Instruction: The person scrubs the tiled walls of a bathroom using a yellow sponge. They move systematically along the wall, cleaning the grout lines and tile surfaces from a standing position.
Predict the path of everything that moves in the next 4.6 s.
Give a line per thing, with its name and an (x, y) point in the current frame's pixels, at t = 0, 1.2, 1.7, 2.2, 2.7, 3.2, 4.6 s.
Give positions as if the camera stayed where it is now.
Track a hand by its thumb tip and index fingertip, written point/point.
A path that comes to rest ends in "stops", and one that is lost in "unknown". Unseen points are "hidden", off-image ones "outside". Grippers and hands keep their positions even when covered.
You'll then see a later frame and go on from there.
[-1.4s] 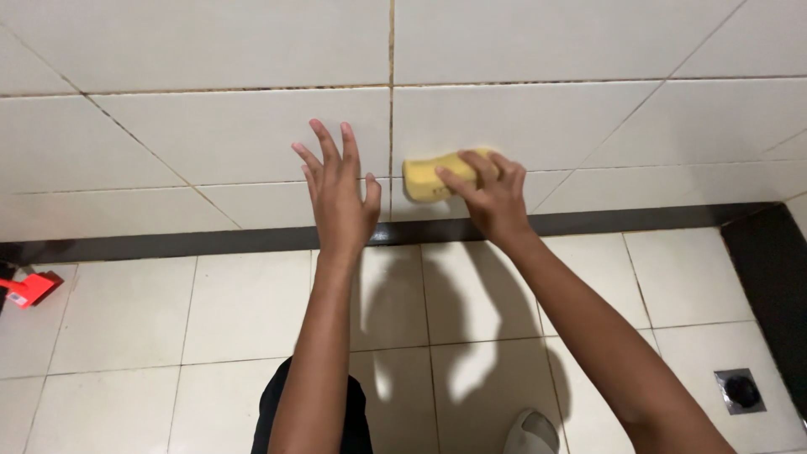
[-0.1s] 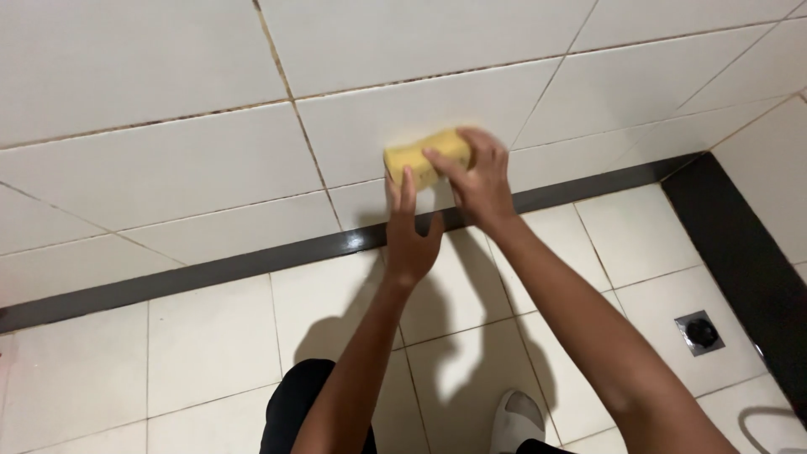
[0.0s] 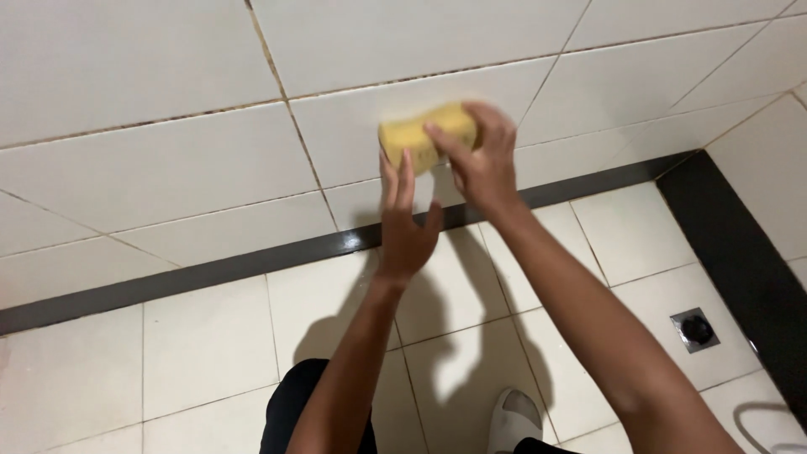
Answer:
yellow sponge: (427, 137) (438, 165) (522, 71) (516, 137) (533, 127) (577, 97) (604, 104)
left hand: (435, 199)/(400, 151) (427, 204)/(399, 165) (498, 142)/(477, 73) (494, 191)/(480, 149) (522, 182)/(509, 130) (558, 159)/(563, 102) (573, 163)/(586, 112)
right hand: (450, 147)/(427, 129) (453, 179)/(472, 139) (530, 96)/(573, 47) (524, 155)/(541, 124) (545, 142)/(568, 108) (578, 118)/(601, 82) (600, 125)/(623, 92)

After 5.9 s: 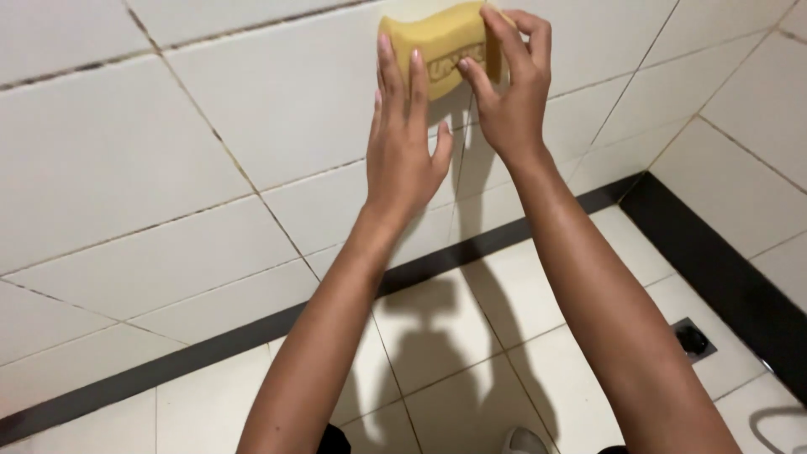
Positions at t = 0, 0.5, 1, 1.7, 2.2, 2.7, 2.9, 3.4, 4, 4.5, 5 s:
yellow sponge: (441, 49) (337, 101) (250, 186) (134, 170) (100, 244) outside outside (89, 264) (15, 164) (114, 289) (86, 300)
left hand: (443, 123)/(417, 48) (341, 157)/(292, 89) (257, 247)/(202, 195) (153, 229)/(59, 173) (140, 295)/(52, 258) outside outside (111, 312)/(25, 272) (55, 222)/outside (135, 329)/(61, 301) (108, 339)/(36, 313)
right hand: (463, 63)/(486, 9) (362, 128)/(368, 74) (286, 194)/(261, 160) (190, 191)/(141, 146) (146, 245)/(101, 223) outside (2, 242)/outside (140, 261)/(109, 243) (96, 170)/(32, 131) (153, 288)/(125, 270) (129, 306)/(93, 285)

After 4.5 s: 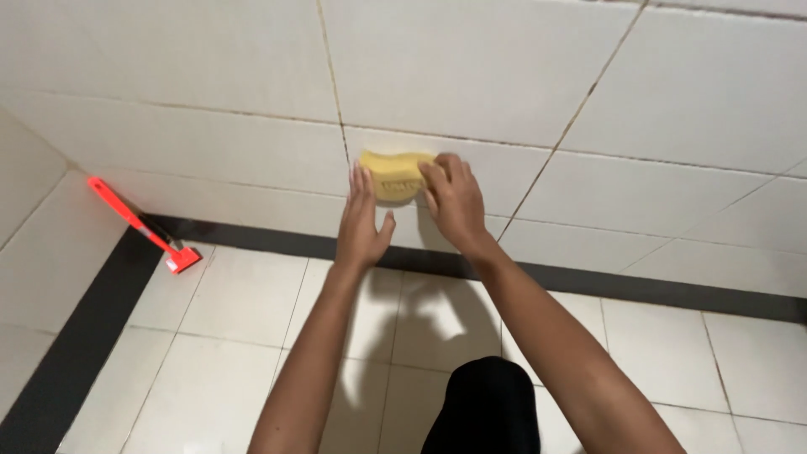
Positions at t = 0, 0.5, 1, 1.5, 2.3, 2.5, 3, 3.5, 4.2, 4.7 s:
yellow sponge: (398, 177) (370, 174) (396, 216) (414, 146) (457, 208) (487, 168) (495, 201) (532, 204) (720, 170) outside
left hand: (387, 213)/(362, 167) (358, 210)/(335, 167) (392, 248)/(369, 211) (400, 185)/(370, 136) (455, 247)/(426, 200) (474, 212)/(445, 152) (483, 233)/(471, 190) (516, 244)/(506, 193) (683, 220)/(699, 152) (788, 243)/outside
right hand: (425, 189)/(421, 166) (395, 194)/(390, 166) (424, 223)/(416, 210) (441, 167)/(445, 137) (481, 215)/(478, 197) (511, 180)/(512, 157) (517, 216)/(518, 199) (560, 215)/(563, 197) (741, 192)/(762, 162) outside

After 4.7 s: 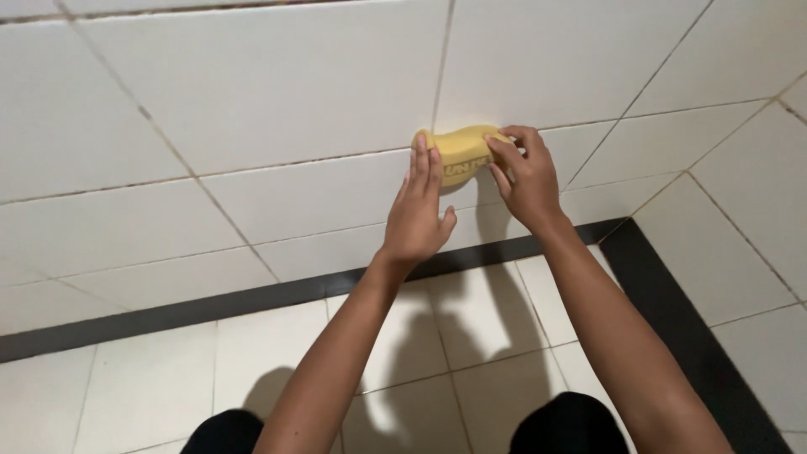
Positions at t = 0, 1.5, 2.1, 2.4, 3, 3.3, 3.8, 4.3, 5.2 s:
yellow sponge: (464, 155) (562, 179) (531, 205) (477, 214) (400, 229) (402, 231) (389, 250) (367, 254) (326, 273)
left hand: (450, 209)/(432, 142) (549, 229)/(543, 173) (525, 246)/(510, 200) (477, 256)/(451, 211) (407, 265)/(371, 228) (401, 272)/(373, 232) (392, 286)/(367, 252) (373, 285)/(339, 253) (335, 300)/(292, 275)
right hand: (491, 163)/(488, 138) (572, 198)/(579, 171) (545, 211)/(550, 197) (492, 226)/(493, 207) (419, 242)/(418, 222) (420, 242)/(419, 224) (410, 256)/(407, 242) (388, 260)/(383, 245) (347, 280)/(342, 268)

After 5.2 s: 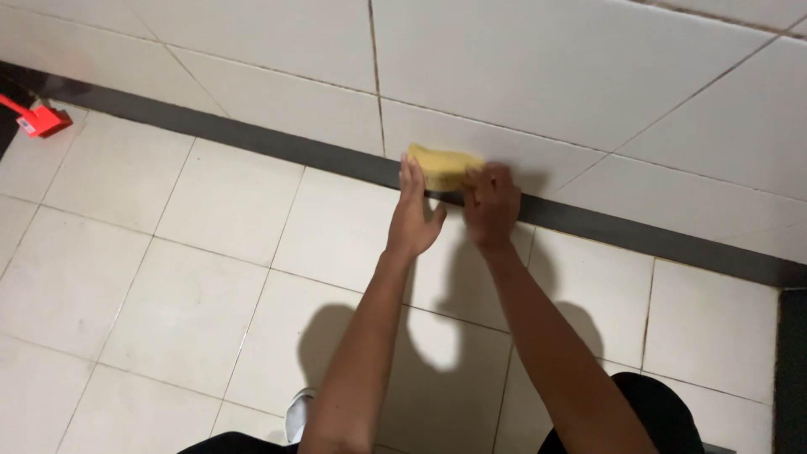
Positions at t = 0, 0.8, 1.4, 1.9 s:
yellow sponge: (446, 169) (426, 170) (421, 149) (467, 184)
left hand: (441, 204)/(409, 154) (423, 200)/(391, 158) (419, 177)/(385, 131) (463, 216)/(442, 171)
right hand: (465, 188)/(468, 171) (450, 183)/(447, 167) (446, 159)/(443, 147) (493, 198)/(493, 185)

